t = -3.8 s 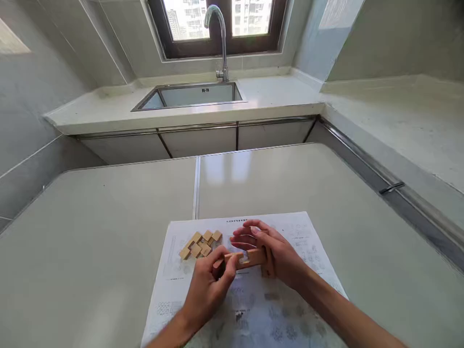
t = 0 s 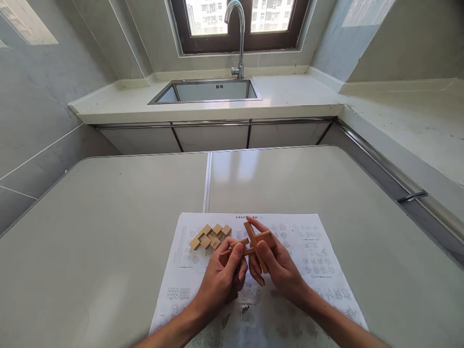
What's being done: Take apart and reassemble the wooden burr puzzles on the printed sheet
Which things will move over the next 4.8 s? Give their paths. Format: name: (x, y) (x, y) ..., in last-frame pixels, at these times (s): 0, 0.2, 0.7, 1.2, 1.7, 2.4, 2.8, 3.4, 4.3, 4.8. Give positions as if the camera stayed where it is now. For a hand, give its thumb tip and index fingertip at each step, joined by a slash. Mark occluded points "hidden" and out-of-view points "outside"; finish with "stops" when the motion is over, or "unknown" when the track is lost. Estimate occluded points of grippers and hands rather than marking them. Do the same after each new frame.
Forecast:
right hand: (260, 238)/(245, 218) (260, 240)/(246, 218) (274, 227)/(241, 240) (265, 227)/(242, 231) (256, 244)/(241, 241) (256, 245)/(241, 239) (257, 245)/(244, 243) (259, 240)/(244, 242) (257, 241)/(254, 259) (258, 240)/(257, 260)

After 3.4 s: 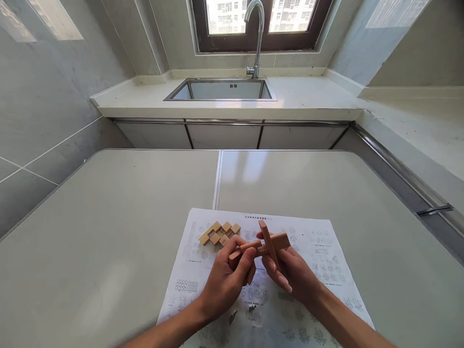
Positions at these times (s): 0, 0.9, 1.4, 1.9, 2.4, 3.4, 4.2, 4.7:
reddish notched wooden slat: (260, 248) (256, 245) (255, 244) (246, 230) (245, 232) (259, 270) (254, 266) (255, 268)
reddish slotted wooden slat: (270, 246) (267, 241) (267, 242) (247, 235) (245, 237) (252, 267) (257, 270) (255, 264)
reddish wooden locking slat: hidden hidden hidden (234, 273) (253, 282) (293, 295) (299, 302) (286, 298)
left hand: (255, 247)/(249, 261) (253, 244)/(246, 258) (251, 242)/(245, 256) (234, 230)/(234, 248) (230, 231)/(235, 242) (255, 242)/(246, 262) (250, 237)/(246, 258) (248, 237)/(243, 259)
right hand: (271, 239)/(255, 241) (269, 239)/(264, 257) (270, 239)/(267, 259) (246, 264)/(240, 259) (246, 271)/(244, 267) (264, 256)/(262, 255) (268, 261)/(268, 261) (264, 256)/(263, 258)

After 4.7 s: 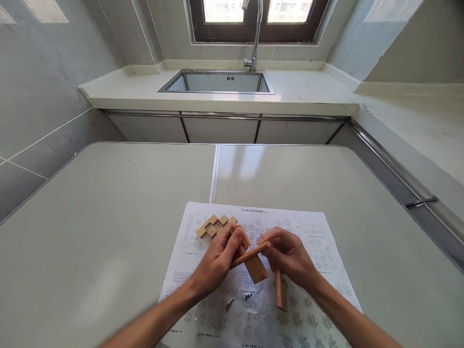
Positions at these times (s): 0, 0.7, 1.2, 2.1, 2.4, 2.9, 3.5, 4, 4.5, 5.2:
reddish notched wooden slat: (250, 258) (243, 247) (252, 257) (255, 262) (255, 262) (250, 253) (246, 256) (251, 249) (251, 251) (258, 246)
reddish slotted wooden slat: (250, 254) (244, 243) (255, 256) (255, 260) (255, 260) (251, 258) (251, 259) (257, 258) (256, 258) (257, 247)
reddish wooden locking slat: (280, 285) (283, 266) (281, 251) (272, 257) (272, 258) (261, 260) (239, 264) (250, 269) (250, 267) (253, 252)
left hand: (244, 228)/(239, 250) (235, 221)/(239, 239) (245, 232)/(248, 248) (249, 235)/(251, 251) (248, 235)/(250, 251) (246, 230)/(247, 245) (243, 228)/(245, 245) (242, 229)/(259, 238) (240, 230)/(258, 231) (264, 265)/(252, 226)
right hand: (259, 246)/(258, 248) (267, 226)/(262, 233) (274, 221)/(270, 226) (265, 225)/(265, 237) (266, 225)/(267, 235) (261, 225)/(254, 240) (250, 244)/(249, 248) (254, 236)/(246, 238) (253, 237)/(251, 245) (259, 230)/(254, 238)

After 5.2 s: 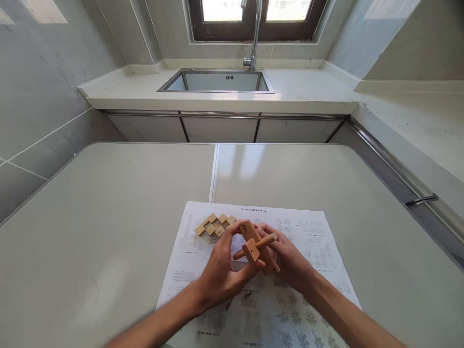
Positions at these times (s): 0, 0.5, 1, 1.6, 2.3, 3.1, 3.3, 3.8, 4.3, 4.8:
reddish notched wooden slat: (257, 245) (268, 233) (310, 214) (319, 218) (324, 220) stops
reddish slotted wooden slat: (256, 246) (269, 229) (312, 215) (320, 218) stops
reddish wooden locking slat: (252, 250) (257, 233) (309, 214) (316, 217) stops
pale notched wooden block: (205, 225) (205, 225) (205, 225) (205, 226) (216, 236) (231, 240) (240, 240) (235, 231) stops
pale notched wooden block: (226, 225) (226, 225) (226, 225) (226, 225) (226, 225) (258, 234) (265, 234) (245, 233) (242, 237) (232, 226)
left hand: (263, 263)/(251, 225) (257, 252)/(247, 216) (246, 241)/(250, 226) (216, 238)/(208, 213) (223, 255)/(220, 224) (239, 264)/(236, 229) (246, 263)/(242, 223) (238, 244)/(236, 220) (237, 244)/(243, 228) (243, 255)/(232, 218)
right hand: (258, 229)/(253, 237) (275, 215)/(274, 221) (324, 207)/(325, 214) (330, 211)/(331, 219) (278, 254)/(271, 238) (260, 249)/(256, 221) (266, 253)/(266, 220) (243, 253)/(245, 221) (238, 251)/(239, 237) (240, 231)/(235, 223)

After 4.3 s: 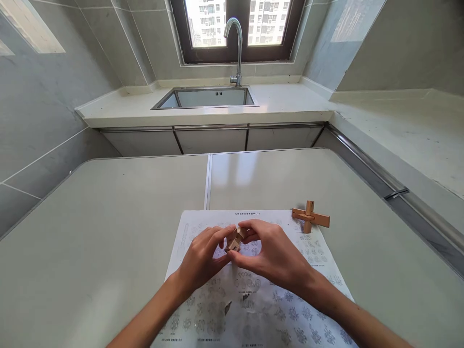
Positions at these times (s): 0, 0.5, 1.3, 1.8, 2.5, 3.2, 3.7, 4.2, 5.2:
pale notched wooden block: (231, 239) (229, 236) (227, 238) (213, 221) (230, 242) (237, 252) (234, 251) (274, 218) (282, 213)
pale notched wooden block: (215, 232) (215, 232) (215, 232) (235, 245) (239, 248) (240, 251) (238, 251) (274, 219) (282, 214)
pale notched wooden block: (236, 240) (226, 229) (226, 232) (211, 215) (230, 236) (235, 246) (232, 249) (275, 216) (283, 213)
left hand: (233, 247)/(236, 231) (238, 256)/(226, 222) (237, 261)/(227, 223) (224, 234)/(210, 208) (237, 263)/(230, 228) (242, 275)/(238, 234) (239, 271)/(239, 233) (235, 247)/(231, 223) (233, 239)/(232, 246)
right hand: (233, 253)/(233, 240) (234, 233)/(229, 227) (234, 231)/(231, 236) (235, 255)/(232, 225) (239, 250)/(222, 242) (241, 246)/(232, 238) (243, 242)/(243, 262) (273, 220)/(271, 227) (243, 242)/(246, 254)

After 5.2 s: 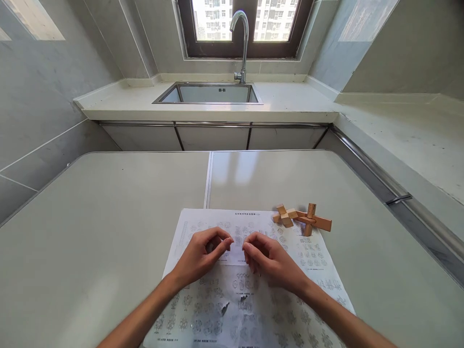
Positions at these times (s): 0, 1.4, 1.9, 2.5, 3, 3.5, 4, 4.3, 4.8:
right hand: (243, 244)/(245, 255) (241, 252)/(242, 256) (242, 253)/(242, 256) (242, 252)/(241, 254) (241, 251)/(241, 254) (242, 249)/(242, 253) (243, 239)/(246, 243) (269, 215)/(268, 234) (309, 203)/(298, 231)

